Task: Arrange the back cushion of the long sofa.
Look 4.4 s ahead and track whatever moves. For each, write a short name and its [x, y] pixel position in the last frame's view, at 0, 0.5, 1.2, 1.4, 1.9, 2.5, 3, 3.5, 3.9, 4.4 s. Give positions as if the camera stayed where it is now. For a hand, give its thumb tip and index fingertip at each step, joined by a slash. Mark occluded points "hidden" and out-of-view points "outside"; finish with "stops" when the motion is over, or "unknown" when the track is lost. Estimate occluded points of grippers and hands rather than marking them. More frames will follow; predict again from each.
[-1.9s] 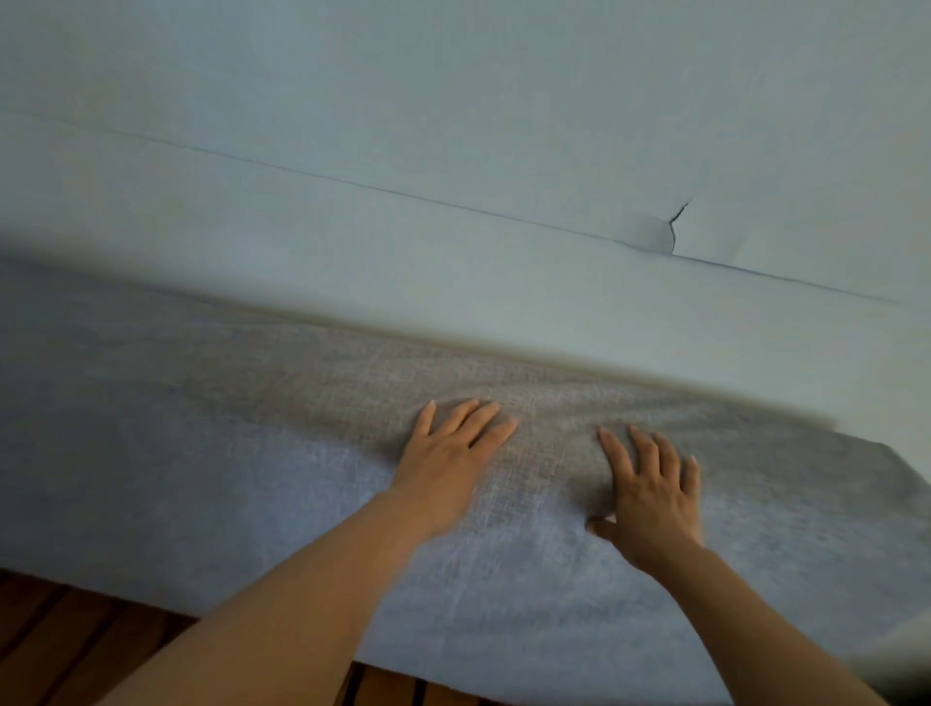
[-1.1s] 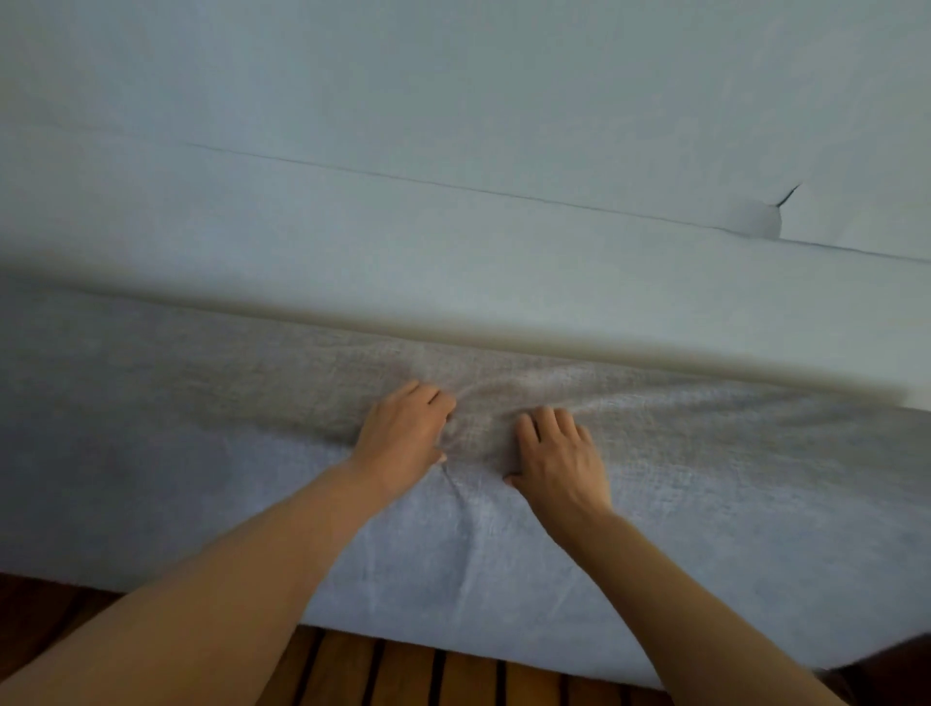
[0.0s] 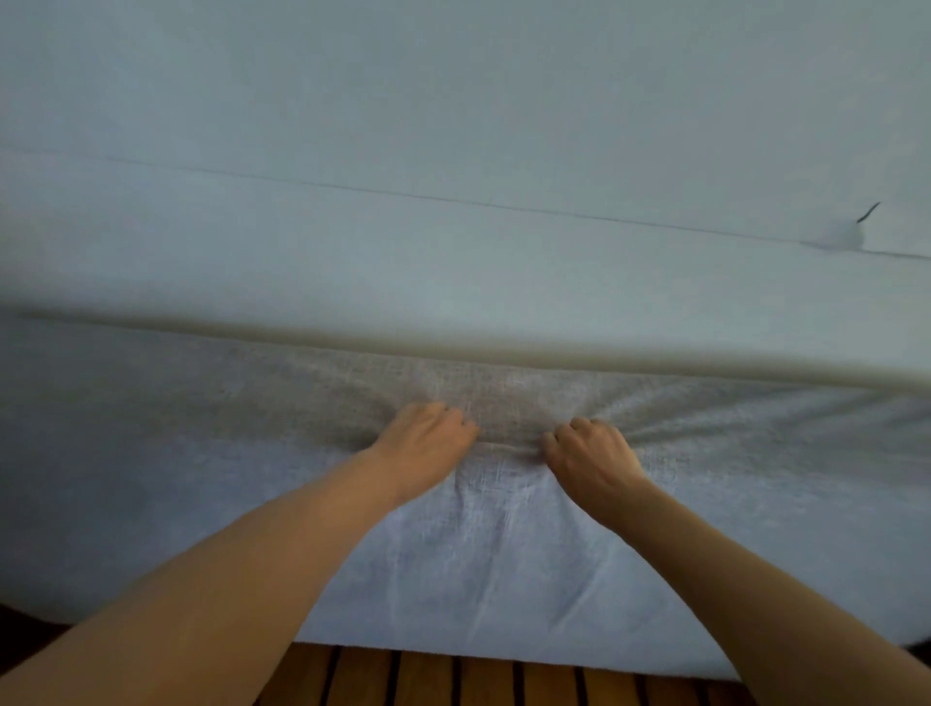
long grey sofa cushion: [480, 502] [488, 519] [484, 588] [481, 620] [478, 648] [485, 568] [482, 524] [474, 516] [412, 498] [412, 498]
left hand: [424, 462]/[444, 450] [458, 494]/[439, 490] outside outside outside [444, 567]/[445, 457] [484, 439]/[456, 377] [478, 423]/[447, 357] [396, 446]/[394, 371] [43, 522]/[32, 432]
right hand: [557, 442]/[553, 447] [583, 496]/[577, 516] outside outside outside [512, 631]/[566, 501] [518, 473]/[538, 382] [507, 450]/[529, 368] [459, 453]/[447, 395] [179, 500]/[174, 424]

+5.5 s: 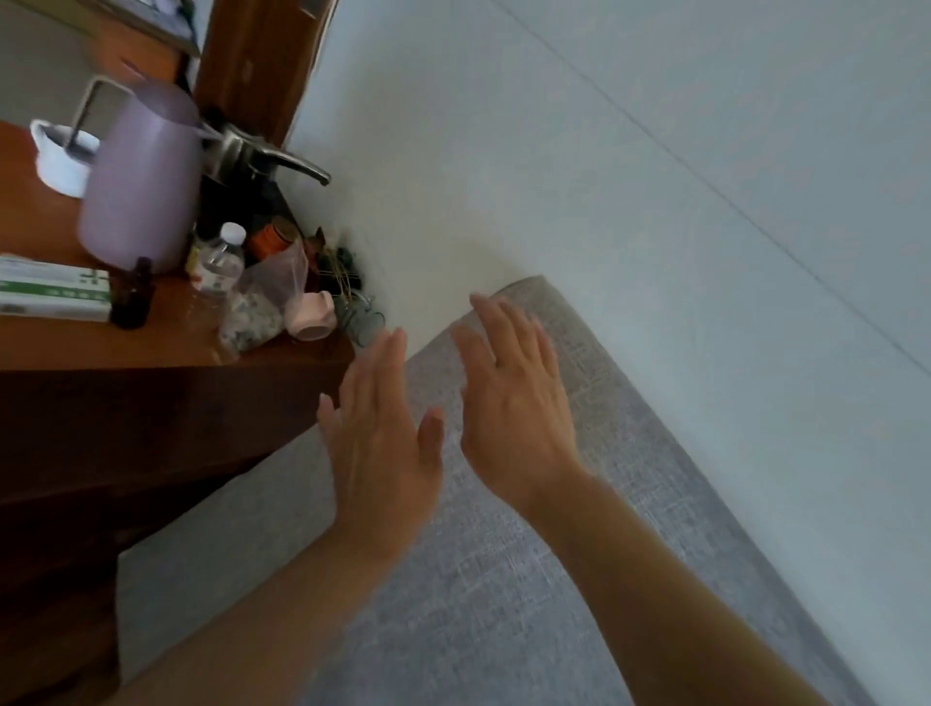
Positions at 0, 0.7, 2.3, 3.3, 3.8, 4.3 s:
long grey sofa cushion: [509, 568] [348, 566] outside outside outside outside
left hand: [443, 386]/[399, 318] [282, 584]/[260, 528] outside outside outside outside
right hand: [464, 391]/[456, 329] [335, 505]/[340, 458] outside outside outside outside

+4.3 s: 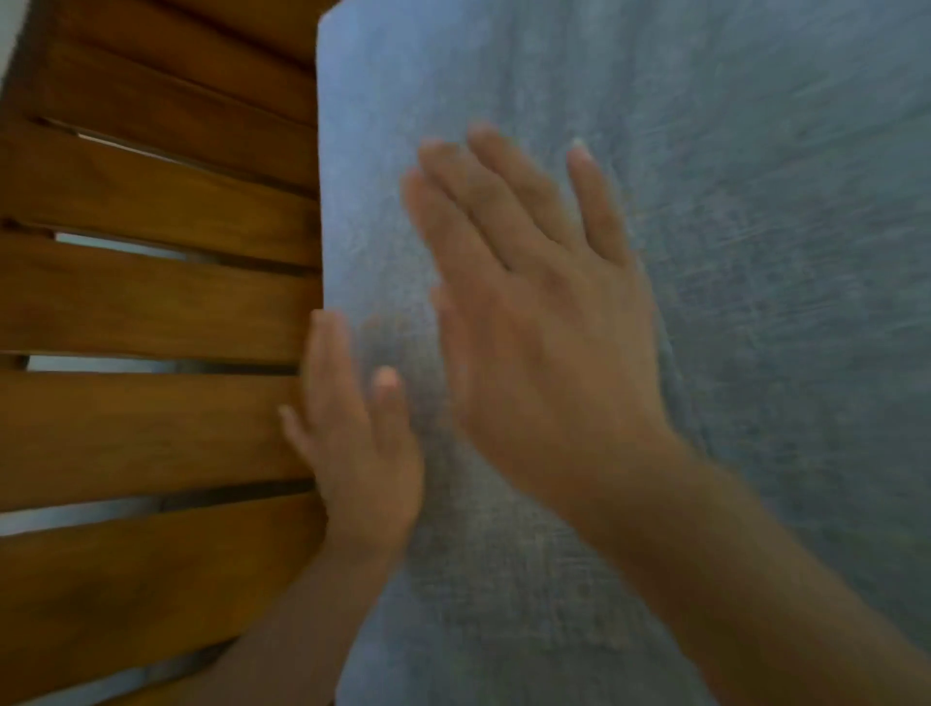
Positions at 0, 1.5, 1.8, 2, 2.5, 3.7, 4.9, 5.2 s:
long grey sofa cushion: [655, 364] [829, 588] [705, 533] [767, 479] [763, 423] outside outside outside

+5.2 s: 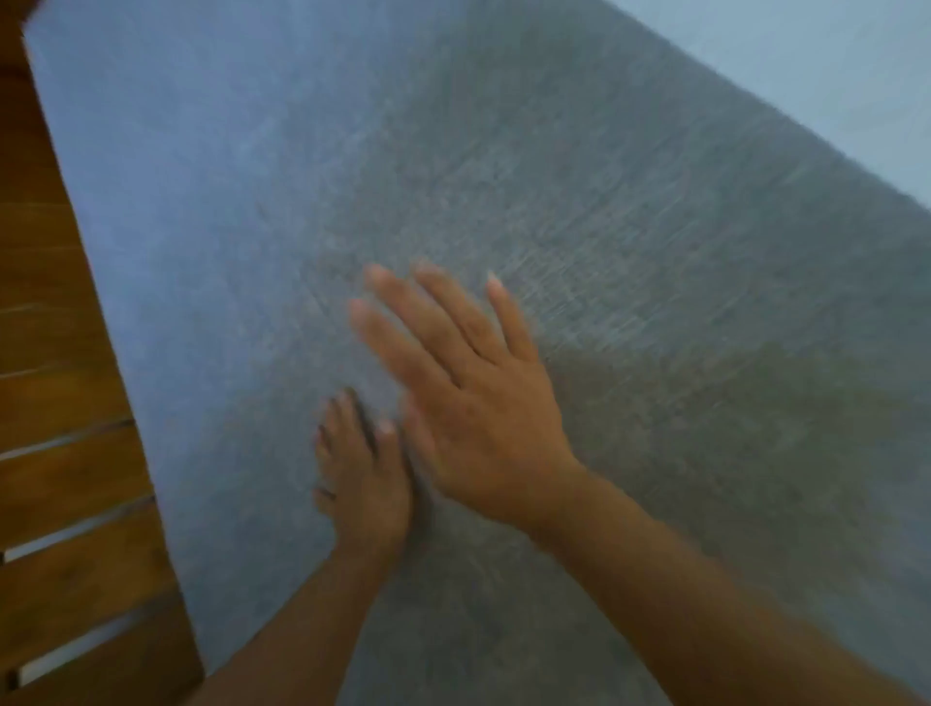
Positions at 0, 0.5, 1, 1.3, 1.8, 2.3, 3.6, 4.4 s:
long grey sofa cushion: [480, 349] [388, 269] [328, 379] [180, 441] [180, 441] [180, 441] [120, 566] [80, 525]
left hand: [381, 420]/[328, 395] [507, 251]/[446, 208] outside/[601, 586] outside outside/[255, 659] outside outside outside
right hand: [414, 411]/[401, 347] [554, 247]/[552, 177] [771, 591]/[769, 507] [576, 703]/[572, 594] [387, 687]/[431, 556] outside/[275, 694] outside outside

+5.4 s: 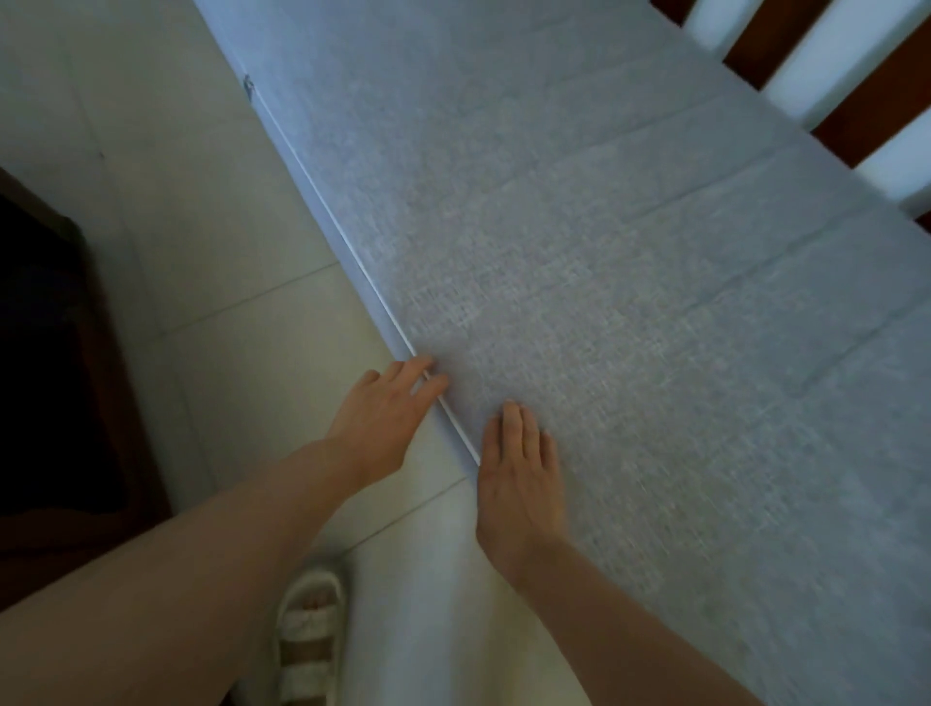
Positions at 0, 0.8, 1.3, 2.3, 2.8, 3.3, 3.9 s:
long grey sofa cushion: [582, 262] [504, 164] [486, 142] [459, 158] [445, 144] [355, 131] outside
left hand: [377, 469]/[429, 394] [354, 266]/[400, 242] [366, 232]/[384, 236] [316, 227]/[331, 229] [301, 216]/[299, 219] [210, 229]/[228, 252] outside
right hand: [486, 479]/[500, 400] [401, 326]/[438, 271] [402, 299]/[426, 276] [384, 286]/[371, 289] [334, 342]/[338, 307] [228, 291]/[249, 280] [102, 32]/[136, 37]

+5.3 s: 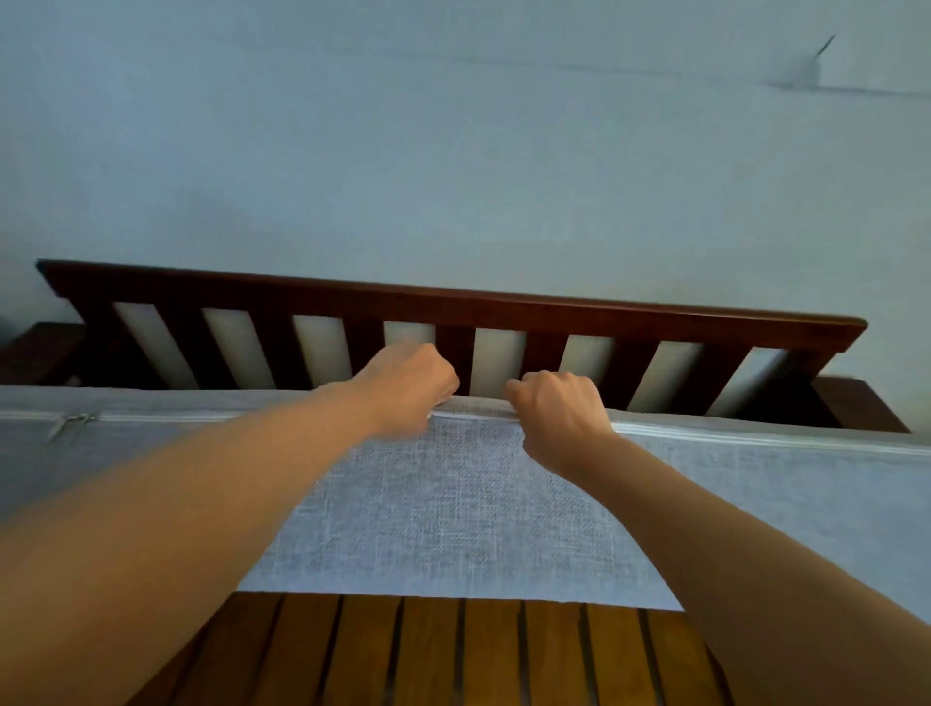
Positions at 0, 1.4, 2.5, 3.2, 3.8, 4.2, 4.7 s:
long grey sofa cushion: [473, 495] [473, 280] [481, 320] [459, 319] [470, 293] stops
left hand: [416, 391]/[425, 404] [457, 183]/[463, 185] [464, 314]/[462, 226] [440, 316]/[431, 243] [455, 295]/[433, 213] stops
right hand: [531, 406]/[513, 399] [518, 192]/[514, 203] [482, 310]/[498, 240] [492, 316]/[505, 248] [490, 294]/[497, 217] stops

